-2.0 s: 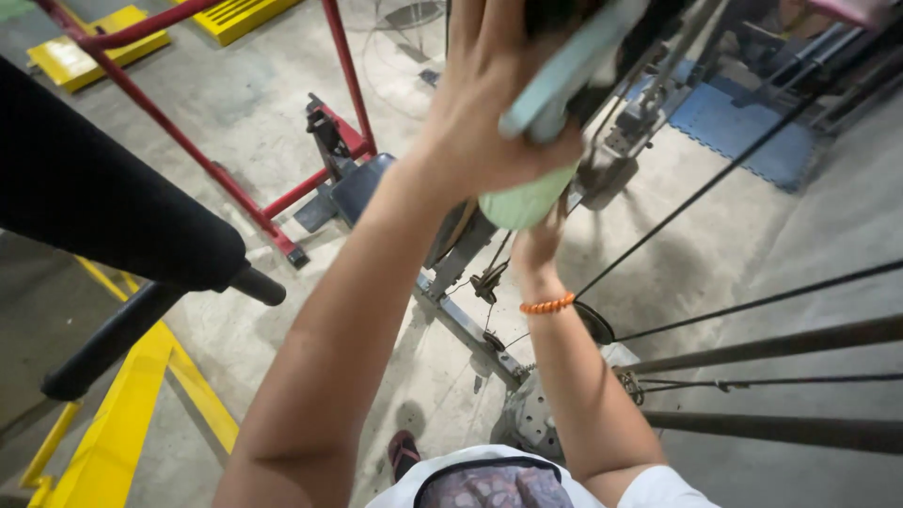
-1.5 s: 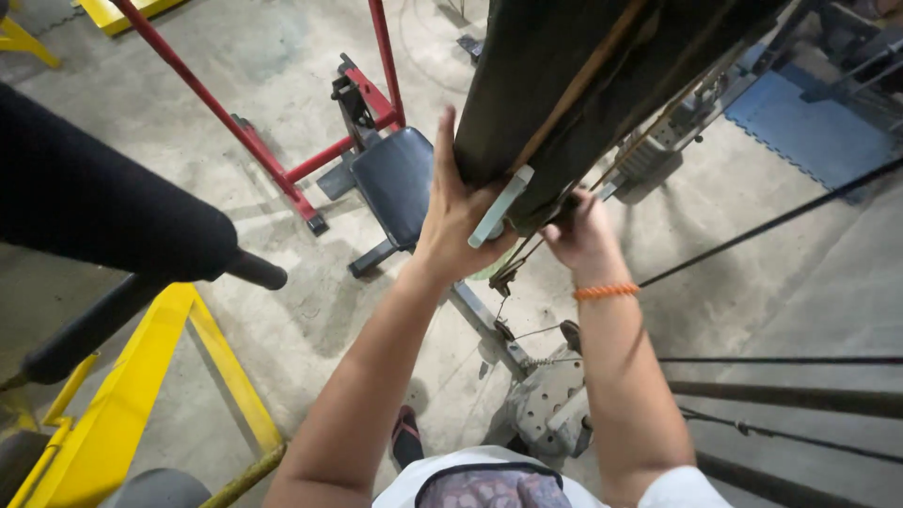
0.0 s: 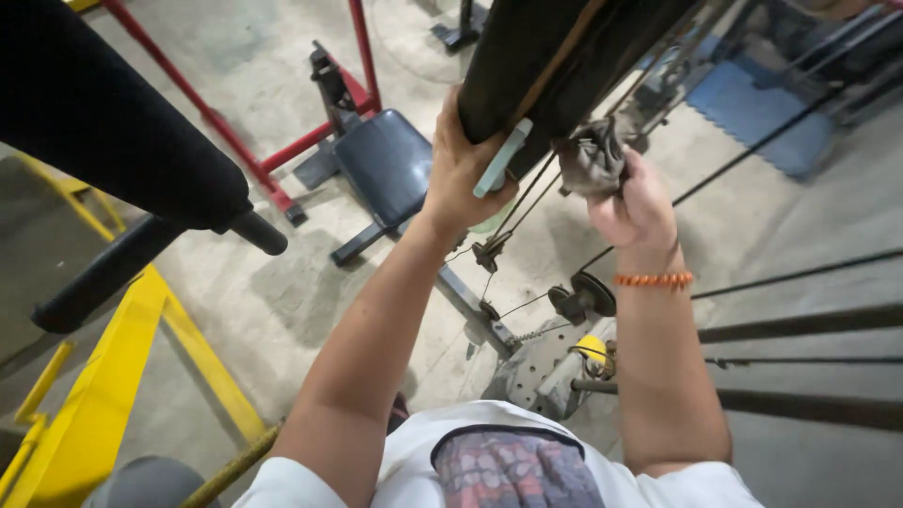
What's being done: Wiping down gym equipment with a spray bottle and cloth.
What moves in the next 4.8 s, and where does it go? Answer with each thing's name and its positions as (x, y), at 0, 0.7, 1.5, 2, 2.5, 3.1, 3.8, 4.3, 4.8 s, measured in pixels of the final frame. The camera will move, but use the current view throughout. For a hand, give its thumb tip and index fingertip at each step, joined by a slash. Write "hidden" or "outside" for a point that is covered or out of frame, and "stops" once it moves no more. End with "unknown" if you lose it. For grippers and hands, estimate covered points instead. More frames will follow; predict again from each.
green spray bottle with pale blue trigger head: (498, 181) (466, 256) (451, 338) (452, 343) (442, 335) (426, 242) (439, 219) (449, 203) (426, 245)
dark gray-brown cleaning cloth: (593, 159) (582, 166) (499, 270) (502, 272) (455, 307) (597, 135) (495, 150) outside (472, 178)
left hand: (509, 179)/(519, 129) (485, 254)/(496, 212) (461, 349)/(463, 310) (466, 353)/(466, 310) (453, 343)/(455, 306) (445, 252)/(434, 203) (454, 215)/(461, 159) (460, 207)/(472, 152) (437, 262)/(445, 214)
right hand: (613, 147)/(595, 135) (552, 183)/(553, 158) (503, 277)/(500, 256) (491, 282)/(490, 272) (477, 304)/(479, 306) (590, 187)/(608, 168) (512, 171)/(494, 146) outside (474, 209)/(468, 194)

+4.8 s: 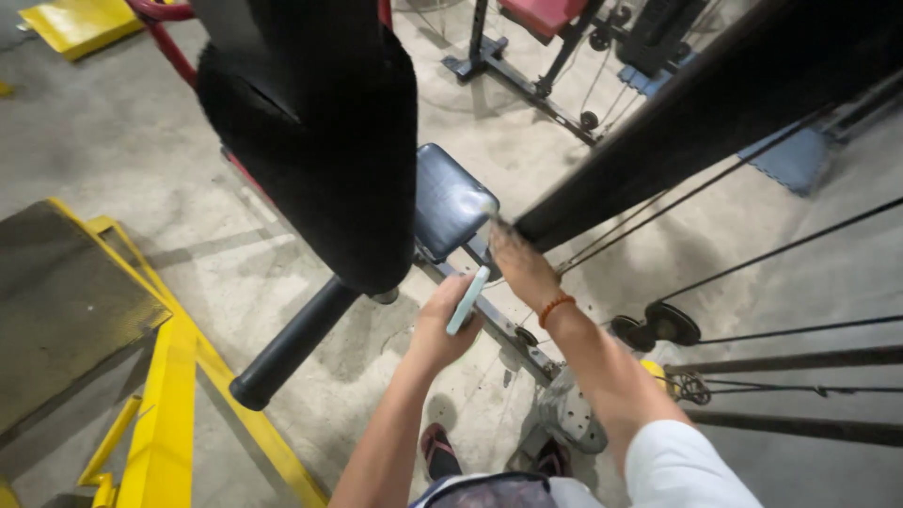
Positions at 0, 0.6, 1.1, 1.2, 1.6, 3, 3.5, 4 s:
green spray bottle with pale blue trigger head: (466, 306) (457, 327) (378, 451) (344, 439) (330, 398) (321, 358) (324, 340) (324, 336)
dark gray-brown cleaning cloth: (497, 226) (487, 292) (502, 413) (503, 432) (506, 394) hidden outside hidden
left hand: (477, 322)/(481, 276) (472, 323)/(465, 290) (388, 413)/(361, 399) (353, 392)/(338, 359) (353, 376)/(313, 334) (330, 343)/(317, 310) (328, 323)/(316, 302) (326, 327)/(310, 303)
right hand: (501, 255)/(494, 240) (502, 272)/(489, 262) (531, 382)/(501, 369) (534, 401)/(494, 394) (555, 366)/(516, 337) outside (78, 59)/outside unknown

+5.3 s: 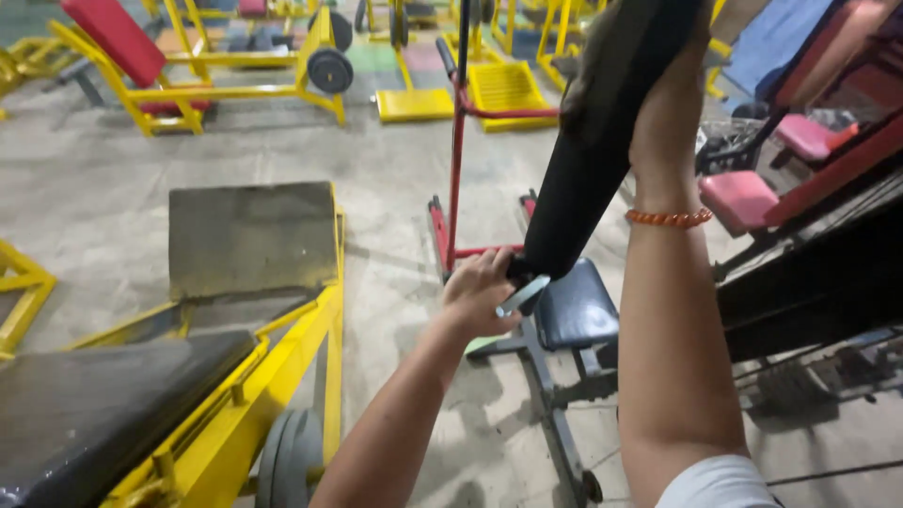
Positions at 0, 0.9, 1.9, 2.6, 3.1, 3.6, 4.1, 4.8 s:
green spray bottle with pale blue trigger head: (505, 313) (485, 325) (498, 332) (518, 318) (522, 315) (536, 306) (502, 316) (471, 342)
dark gray-brown cleaning cloth: (600, 78) (569, 255) (570, 308) (562, 287) (557, 299) (564, 289) (566, 315) (492, 267)
left hand: (514, 318)/(506, 290) (510, 322)/(503, 291) (525, 326)/(519, 295) (545, 308)/(529, 294) (544, 307)/(536, 289) (558, 293)/(544, 281) (524, 308)/(527, 281) (486, 341)/(496, 309)
right hand: (650, 62)/(683, 17) (552, 256)/(554, 252) (594, 293)/(585, 301) (530, 295)/(572, 259) (557, 265)/(580, 243) (536, 288)/(551, 279) (567, 318)/(575, 315) (523, 292)/(503, 252)

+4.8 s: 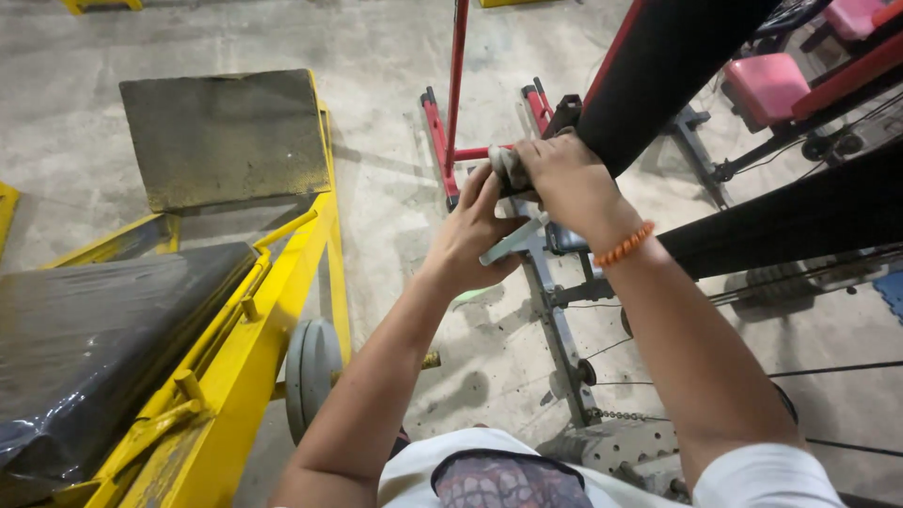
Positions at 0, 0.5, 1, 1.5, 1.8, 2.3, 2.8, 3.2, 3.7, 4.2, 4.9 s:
green spray bottle with pale blue trigger head: (497, 260) (481, 285) (475, 294) (474, 292) (470, 303) (466, 291) (489, 271) (528, 231) (535, 210) (535, 209) (560, 209)
dark gray-brown cleaning cloth: (514, 169) (495, 180) (504, 173) (512, 175) (486, 185) (491, 182) (543, 162) (655, 178) (683, 81) (701, 53) (732, 4)
left hand: (514, 258)/(526, 221) (499, 289)/(505, 259) (493, 282)/(508, 251) (494, 281)/(503, 263) (489, 296)/(500, 274) (482, 286)/(495, 266) (513, 264)/(525, 240) (555, 225)/(566, 188) (568, 206)/(568, 175) (568, 204)/(555, 182) (579, 202)/(580, 174)
right hand: (548, 199)/(527, 151) (514, 205)/(526, 181) (507, 181)/(502, 148) (514, 198)/(474, 171) (500, 205)/(487, 165) (489, 211)/(494, 178) (543, 183)/(541, 181) (724, 143)/(682, 140) (662, 82)/(692, 46) outside (712, 8)/outside

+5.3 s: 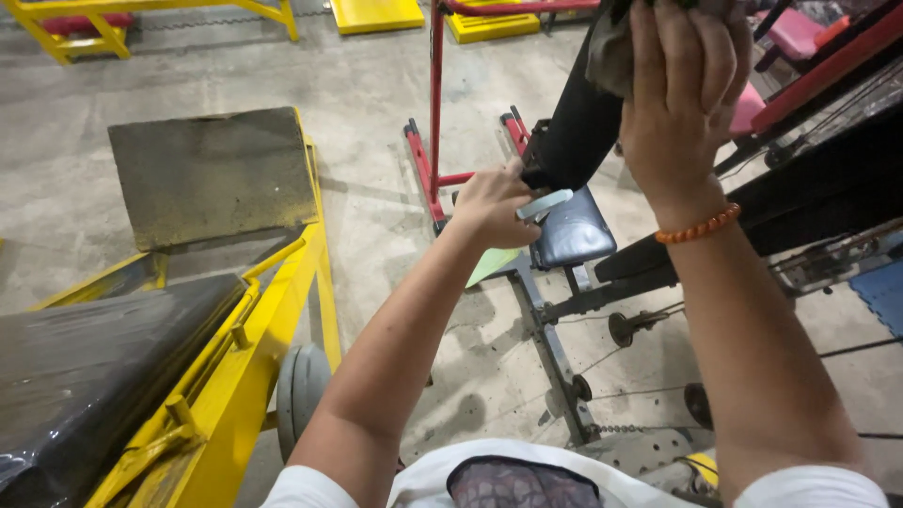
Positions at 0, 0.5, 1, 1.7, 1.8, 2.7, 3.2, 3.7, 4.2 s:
green spray bottle with pale blue trigger head: (516, 233) (508, 239) (502, 247) (421, 377) (406, 399) outside outside outside outside
dark gray-brown cleaning cloth: (628, 42) (606, 68) (588, 90) (492, 158) (461, 204) (347, 471) (327, 487) (308, 439) (287, 443)
left hand: (527, 225)/(516, 207) (526, 238)/(516, 214) (499, 236)/(515, 229) (433, 373)/(427, 340) (422, 397)/(406, 366) outside/(345, 506) outside outside outside

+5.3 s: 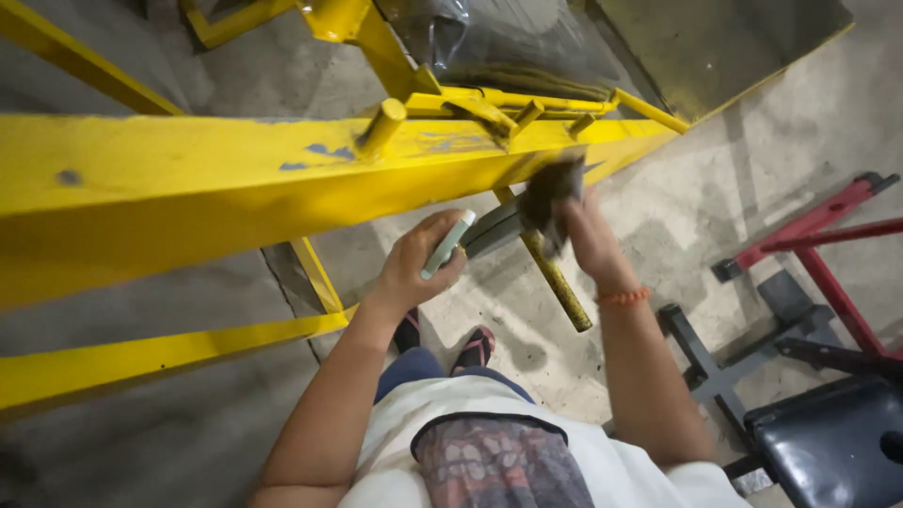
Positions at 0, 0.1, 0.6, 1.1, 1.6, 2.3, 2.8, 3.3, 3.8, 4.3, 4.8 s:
green spray bottle with pale blue trigger head: (446, 250) (425, 230) (323, 128) (308, 107) (380, 101) (466, 126) (463, 98) (422, 86) (304, 62) (204, 81) (203, 60)
dark gray-brown cleaning cloth: (550, 198) (538, 133) outside outside (442, 53) (518, 18) (510, 14) (496, 17) outside outside outside
left hand: (461, 259)/(469, 222) (440, 237)/(449, 195) (339, 138)/(348, 101) (320, 111)/(337, 71) (388, 112)/(399, 73) (483, 114)/(465, 89) (473, 111)/(467, 64) (437, 90)/(432, 32) (323, 63)/outside (223, 79)/(217, 49) (203, 38)/outside
right hand: (556, 208)/(545, 184) (527, 142)/(546, 114) (406, 37)/(416, 51) (397, 17)/(396, 34) (451, 79)/(450, 87) (525, 42)/(523, 57) (521, 32)/(512, 47) (501, 19)/(487, 32) outside (330, 2)/outside outside

